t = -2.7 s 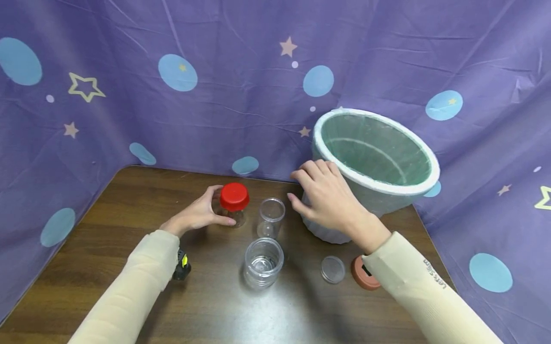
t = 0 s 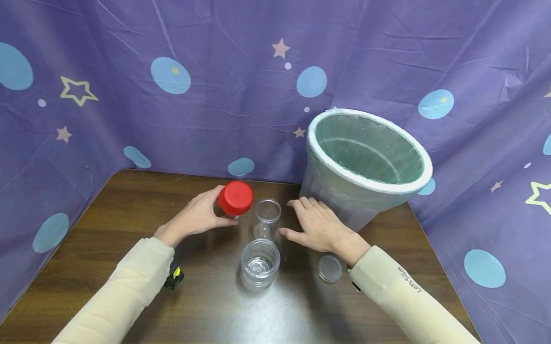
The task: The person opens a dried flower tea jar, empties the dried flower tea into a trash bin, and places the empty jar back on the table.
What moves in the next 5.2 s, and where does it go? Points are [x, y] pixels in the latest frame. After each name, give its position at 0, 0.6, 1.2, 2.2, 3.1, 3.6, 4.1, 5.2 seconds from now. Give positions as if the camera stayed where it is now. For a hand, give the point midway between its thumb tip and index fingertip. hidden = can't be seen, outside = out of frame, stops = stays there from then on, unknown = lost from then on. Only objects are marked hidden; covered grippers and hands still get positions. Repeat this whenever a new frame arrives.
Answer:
clear plastic flower tea jar: [230, 208] [238, 205] [254, 209] [268, 218] [274, 223] [273, 223] [273, 221] [270, 216]
red screw lid: [236, 198] [248, 197] [269, 202] [286, 208] [293, 209] stops
left hand: [229, 207] [238, 208] [252, 211] [266, 220] [266, 229] [265, 230] [266, 229] [269, 226]
right hand: [279, 217] [281, 210] [283, 205] [271, 203] [279, 203] [280, 201] [284, 202] [280, 196]

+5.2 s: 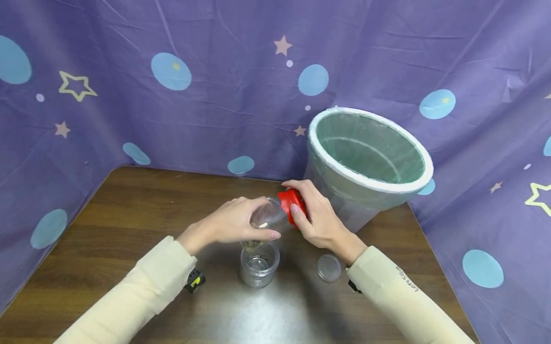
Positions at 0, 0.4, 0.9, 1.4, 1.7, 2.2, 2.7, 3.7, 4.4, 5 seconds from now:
clear plastic flower tea jar: [270, 215] [270, 214] [269, 214] [268, 213] [270, 212] [269, 212] [271, 212] [271, 208] [270, 202] [264, 190]
red screw lid: [293, 205] [290, 206] [289, 207] [286, 204] [290, 205] [289, 205] [291, 204] [292, 201] [303, 197] [304, 203]
left hand: [270, 225] [267, 218] [266, 216] [265, 214] [267, 213] [267, 213] [268, 212] [267, 210] [262, 205] [257, 192]
right hand: [281, 194] [283, 187] [278, 196] [275, 190] [279, 186] [275, 193] [277, 193] [279, 188] [291, 184] [293, 191]

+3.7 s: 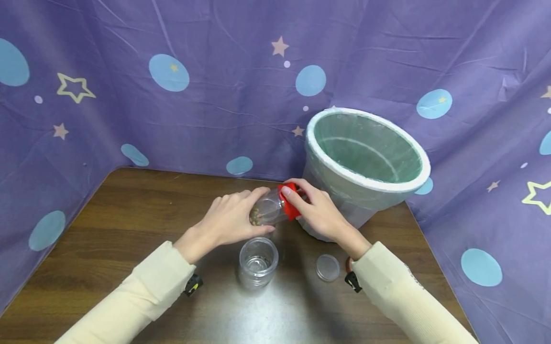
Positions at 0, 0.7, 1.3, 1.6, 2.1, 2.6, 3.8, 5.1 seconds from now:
clear plastic flower tea jar: [269, 208] [268, 203] [262, 190] [263, 193] [265, 202] stops
red screw lid: [290, 201] [300, 197] [301, 203] [296, 210] [296, 225] [294, 231] [292, 247] [292, 254]
left hand: [265, 210] [260, 205] [255, 192] [255, 194] [257, 205] stops
right hand: [277, 188] [289, 184] [291, 191] [286, 198] [283, 214] [280, 222] [281, 238] [281, 250]

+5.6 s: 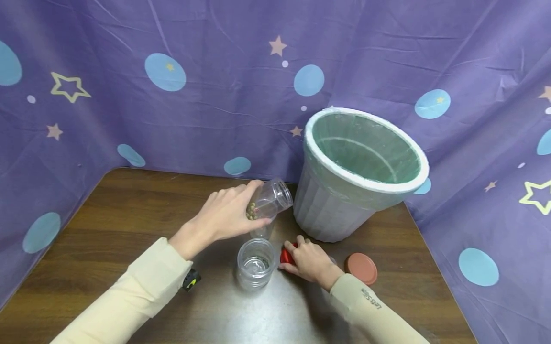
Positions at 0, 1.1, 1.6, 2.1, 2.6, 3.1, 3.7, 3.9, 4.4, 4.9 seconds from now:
clear plastic flower tea jar: [269, 201] [265, 198] [263, 197] [261, 195] [258, 189] [258, 182] [257, 177] [258, 175] [266, 164] [272, 154]
left hand: [261, 203] [257, 200] [255, 200] [253, 197] [249, 193] [249, 187] [249, 181] [250, 180] [255, 170] [261, 161]
right hand: [276, 256] [276, 253] [282, 239] [278, 229] [282, 212] [291, 189] [314, 163] [329, 151] [359, 136] [391, 132]

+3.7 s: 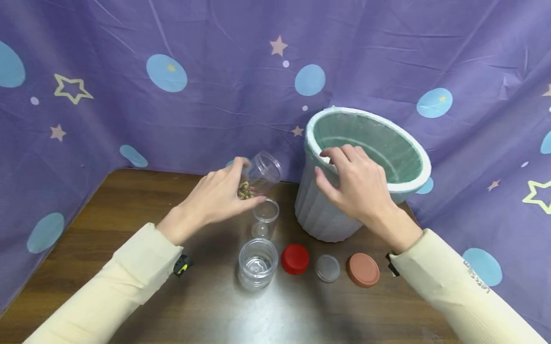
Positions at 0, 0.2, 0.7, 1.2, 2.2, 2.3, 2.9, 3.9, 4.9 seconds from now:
clear plastic flower tea jar: [258, 177] [260, 175] [267, 164] [273, 154] [284, 150] [284, 149] [278, 143] [289, 116] [315, 127]
left hand: [251, 182] [251, 180] [256, 171] [262, 161] [274, 156] [274, 155] [267, 148] [275, 121] [297, 121]
right hand: [316, 162] [330, 151] [360, 135] [392, 132] [422, 155] [423, 157] [413, 177] stops

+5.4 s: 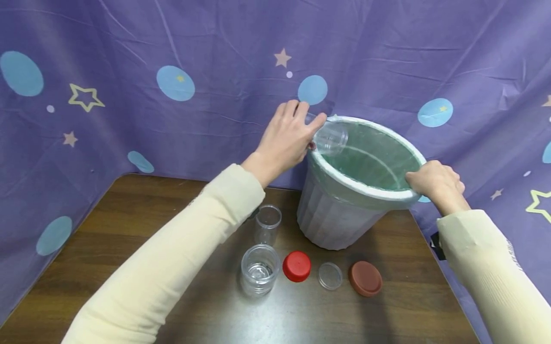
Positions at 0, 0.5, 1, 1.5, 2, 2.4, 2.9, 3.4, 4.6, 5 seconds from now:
clear plastic flower tea jar: [323, 135] [327, 137] [326, 135] [324, 135] [329, 135] [333, 138] [336, 141] [337, 143] [334, 138] [330, 135]

